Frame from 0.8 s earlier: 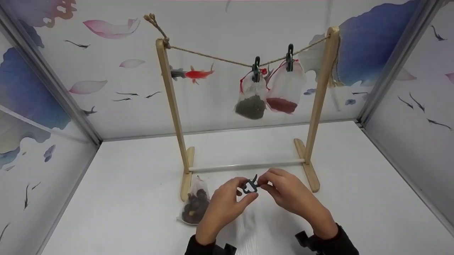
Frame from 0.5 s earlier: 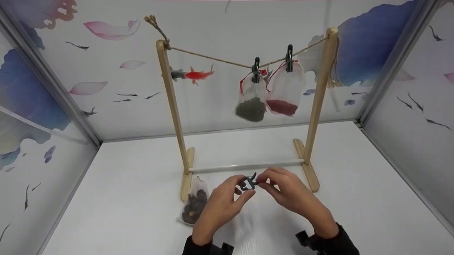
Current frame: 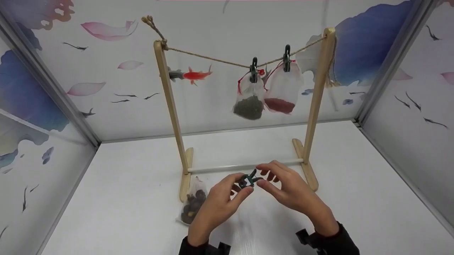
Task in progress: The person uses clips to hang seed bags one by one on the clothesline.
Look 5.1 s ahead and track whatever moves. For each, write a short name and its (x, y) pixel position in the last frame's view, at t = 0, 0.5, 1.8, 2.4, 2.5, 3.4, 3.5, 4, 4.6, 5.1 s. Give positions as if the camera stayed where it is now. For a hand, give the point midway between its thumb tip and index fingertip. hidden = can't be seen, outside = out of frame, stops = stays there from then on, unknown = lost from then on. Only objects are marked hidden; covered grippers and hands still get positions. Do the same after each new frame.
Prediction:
dark green plastic clip: (249, 180) (251, 182) (256, 178) stops
mesh bag of dark brown seeds: (194, 203) (194, 203) (194, 203) (194, 203) (194, 203) (199, 206) (200, 206) (201, 208) (203, 209) (202, 197)
left hand: (254, 183) (256, 184) (252, 182) (217, 170) (212, 171) (199, 186) (199, 187) (201, 191) (203, 191) (203, 182)

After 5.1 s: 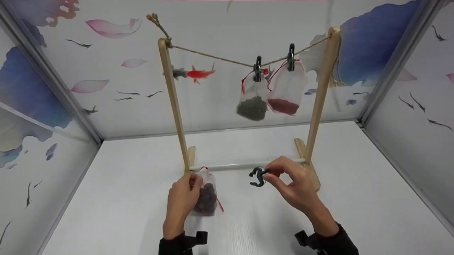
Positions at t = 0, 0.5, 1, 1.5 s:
dark green plastic clip: (258, 177) (252, 180) (238, 149) (219, 83)
mesh bag of dark brown seeds: (205, 194) (210, 180) (209, 156) (209, 122)
left hand: (205, 180) (205, 168) (204, 145) (209, 109)
right hand: (267, 175) (262, 177) (247, 148) (229, 81)

